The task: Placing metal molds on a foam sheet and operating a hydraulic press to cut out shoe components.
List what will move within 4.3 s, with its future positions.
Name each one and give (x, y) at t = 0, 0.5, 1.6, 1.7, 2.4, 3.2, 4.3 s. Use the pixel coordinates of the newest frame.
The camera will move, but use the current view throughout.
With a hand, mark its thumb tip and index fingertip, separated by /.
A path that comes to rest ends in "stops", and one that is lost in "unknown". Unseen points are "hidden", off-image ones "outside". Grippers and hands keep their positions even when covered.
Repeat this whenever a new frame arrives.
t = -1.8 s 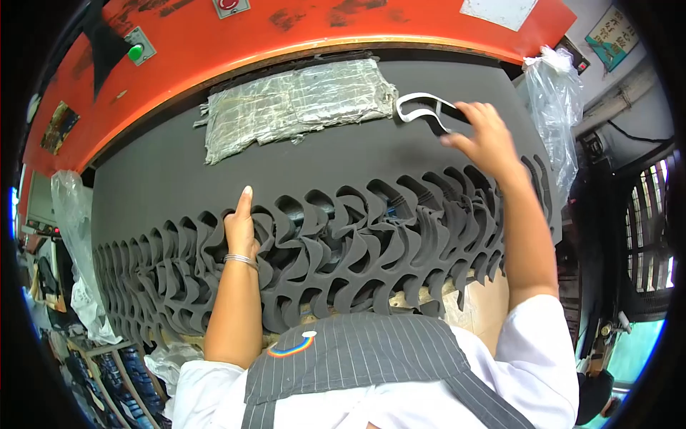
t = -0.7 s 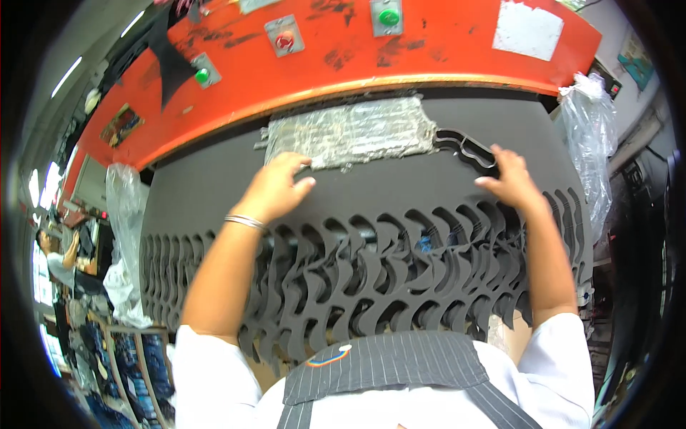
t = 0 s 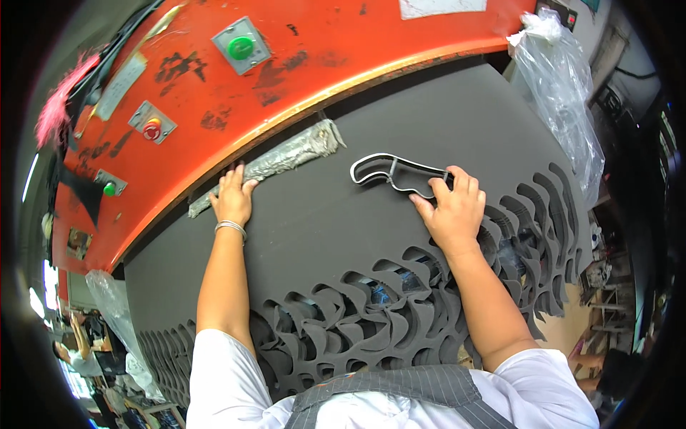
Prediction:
curved metal cutting die: (401, 175) (405, 172) (265, 239) (265, 238) (253, 248) (317, 377) (351, 406)
left hand: (255, 182)/(240, 166) (272, 154)/(256, 158) (259, 248)/(242, 241) (261, 244)/(245, 237) (270, 271)/(231, 254) (327, 393)/(325, 374) (361, 426)/(360, 406)
right hand: (417, 199)/(436, 188) (420, 196)/(445, 164) outside outside outside outside (138, 181)/(134, 172)

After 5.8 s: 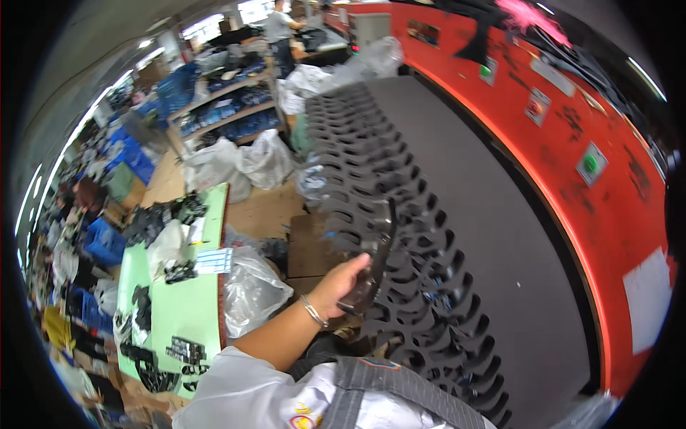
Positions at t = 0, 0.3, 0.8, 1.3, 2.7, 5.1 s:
curved metal cutting die: (373, 257) (402, 235) (457, 336) (503, 275) (551, 398) hidden
white wax block: hidden hidden (505, 316) (479, 327) hidden hidden
left hand: (361, 256)/(379, 264) (385, 233)/(414, 233) (486, 304)/(497, 332) (489, 266)/(499, 288) (545, 390)/(568, 371) (525, 222)/(530, 224)

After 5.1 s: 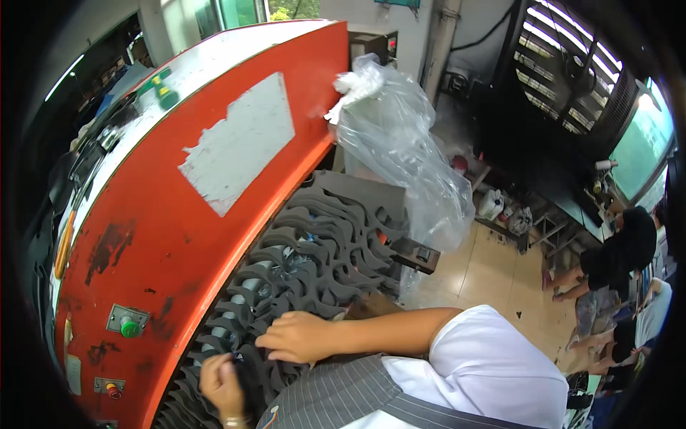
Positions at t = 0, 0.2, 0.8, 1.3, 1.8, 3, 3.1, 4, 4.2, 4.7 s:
curved metal cutting die: hidden hidden hidden hidden (346, 210) (414, 201) (400, 248) (361, 242) (364, 247) (352, 246)
large dark gray foam sheet with cutouts: (241, 306) (252, 313) (251, 329) (283, 333) (354, 333) stops
stack of curved gray foam cutouts: hidden hidden hidden hidden (355, 211) (433, 211) (421, 251) (368, 256) (340, 279) (232, 229)
left hand: (221, 373)/(216, 363) (302, 331)/(297, 321) (299, 327)/(293, 332) (346, 348)/(339, 353) (377, 261)/(369, 250) (377, 249)/(368, 235) (388, 254)/(381, 237) (364, 257)/(353, 250) (337, 287)/(325, 276) (204, 267)/(187, 250)
right hand: (273, 361)/(261, 345) (313, 348)/(308, 321) (315, 333)/(307, 327) (359, 335)/(348, 328) (370, 230)/(368, 228) (448, 229)/(425, 199) (439, 276)/(416, 244) (388, 270)/(369, 249) (391, 272)/(372, 251) (382, 284)/(375, 261)

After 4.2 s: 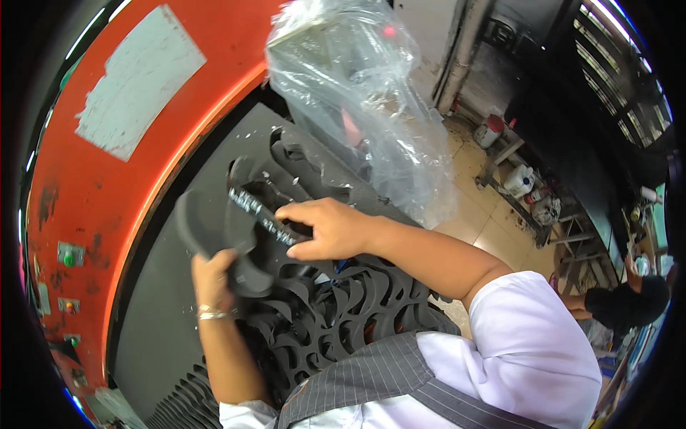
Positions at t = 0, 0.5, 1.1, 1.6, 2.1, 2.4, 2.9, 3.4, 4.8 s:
curved metal cutting die: (260, 212) (217, 214) (237, 192) (250, 179) (271, 205) (267, 192) (265, 181) (256, 168) hidden
large dark gray foam sheet with cutouts: (220, 327) (220, 327) (220, 327) (220, 327) (220, 327) (220, 327) (220, 327) (220, 327) (220, 228)
stack of curved gray foam cutouts: (214, 249) (94, 191) (322, 74) (337, 113) (331, 104) (331, 104) (331, 104) (331, 104) hidden
left hand: (233, 253)/(230, 235) (94, 221)/(82, 206) (315, 98)/(302, 97) (326, 136)/(306, 117) (244, 213)/(225, 193) (254, 195)/(234, 178) (261, 187)/(233, 167) (215, 201)/(214, 187) (177, 329)/(174, 317)
right hand: (295, 252)/(277, 218) (271, 268)/(255, 238) (280, 250)/(267, 229) (297, 244)/(285, 218) (319, 253)/(300, 193) (301, 242)/(293, 177) (296, 229)/(290, 167) (311, 208)/(320, 119) (193, 320)/(204, 292)

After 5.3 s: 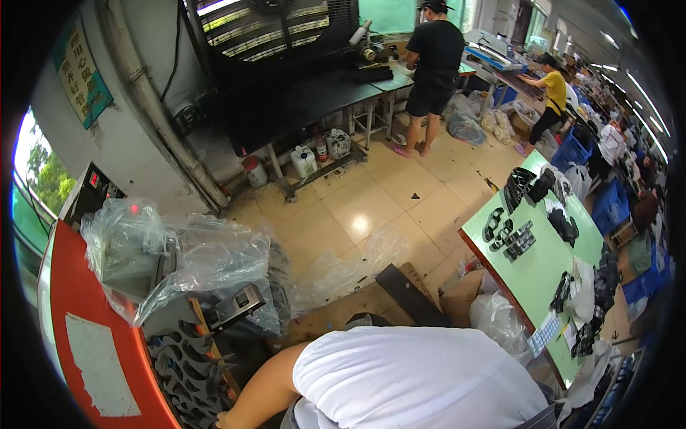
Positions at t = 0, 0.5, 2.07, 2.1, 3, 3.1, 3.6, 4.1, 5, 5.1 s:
curved metal cutting die: hidden hidden hidden hidden hidden hidden (156, 340) (203, 369) (179, 239) (181, 210)
large dark gray foam sheet with cutouts: (188, 381) outside outside stops
stack of curved gray foam cutouts: hidden hidden hidden hidden hidden hidden hidden (211, 378) (147, 278) (155, 285)
left hand: outside outside (213, 356)/(204, 354) (212, 361)/(203, 359) (207, 359)/(200, 360) (207, 354)/(198, 355) (197, 366)/(190, 364) (209, 364)/(192, 357) (129, 274)/(134, 291) (140, 276)/(146, 297)
right hand: outside outside (212, 343)/(210, 339) (208, 346)/(207, 342) (159, 369)/(153, 364) (154, 366)/(147, 360) (179, 352)/(171, 343) (260, 375)/(244, 364) (201, 259)/(200, 253) (200, 233)/(201, 225)

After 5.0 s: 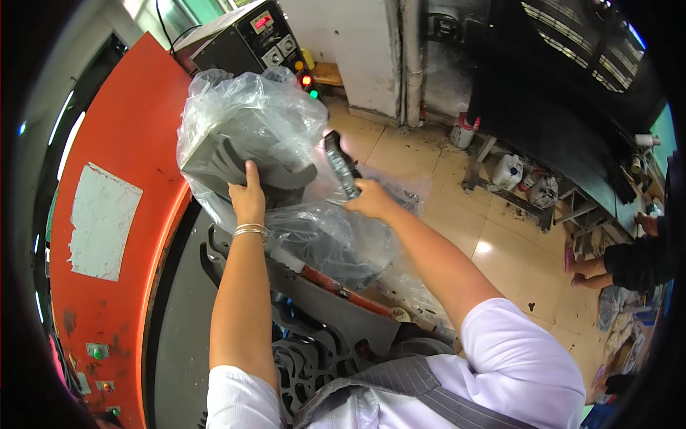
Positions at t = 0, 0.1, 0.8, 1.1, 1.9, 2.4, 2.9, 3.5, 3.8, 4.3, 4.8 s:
curved metal cutting die: (342, 166) (375, 139) (277, 136) (188, 301) (205, 297) (193, 281) (157, 291) hidden hidden hidden hidden
large dark gray foam sheet with cutouts: (273, 359) (273, 359) (273, 359) (273, 359) (273, 359) (273, 359) (273, 359) (273, 359) (186, 358) (176, 360) (174, 366)
left hand: (236, 160)/(233, 168) (252, 169)/(243, 182) (279, 291)/(268, 270) (229, 322)/(217, 304) (228, 309)/(207, 289) (213, 291)/(195, 273) (131, 393)/(130, 393) (129, 405)/(127, 410) (183, 391)/(179, 386) (231, 383)/(213, 373) (225, 369)/(206, 362)
right hand: (346, 207)/(351, 197) (374, 185)/(382, 172) (312, 184)/(333, 161) (223, 322)/(224, 291) (246, 326)/(231, 289) (232, 309)/(217, 281) (168, 331)/(159, 309) (137, 365)/(133, 358) (211, 384)/(207, 365) (218, 367)/(210, 361) (226, 361)/(211, 351)

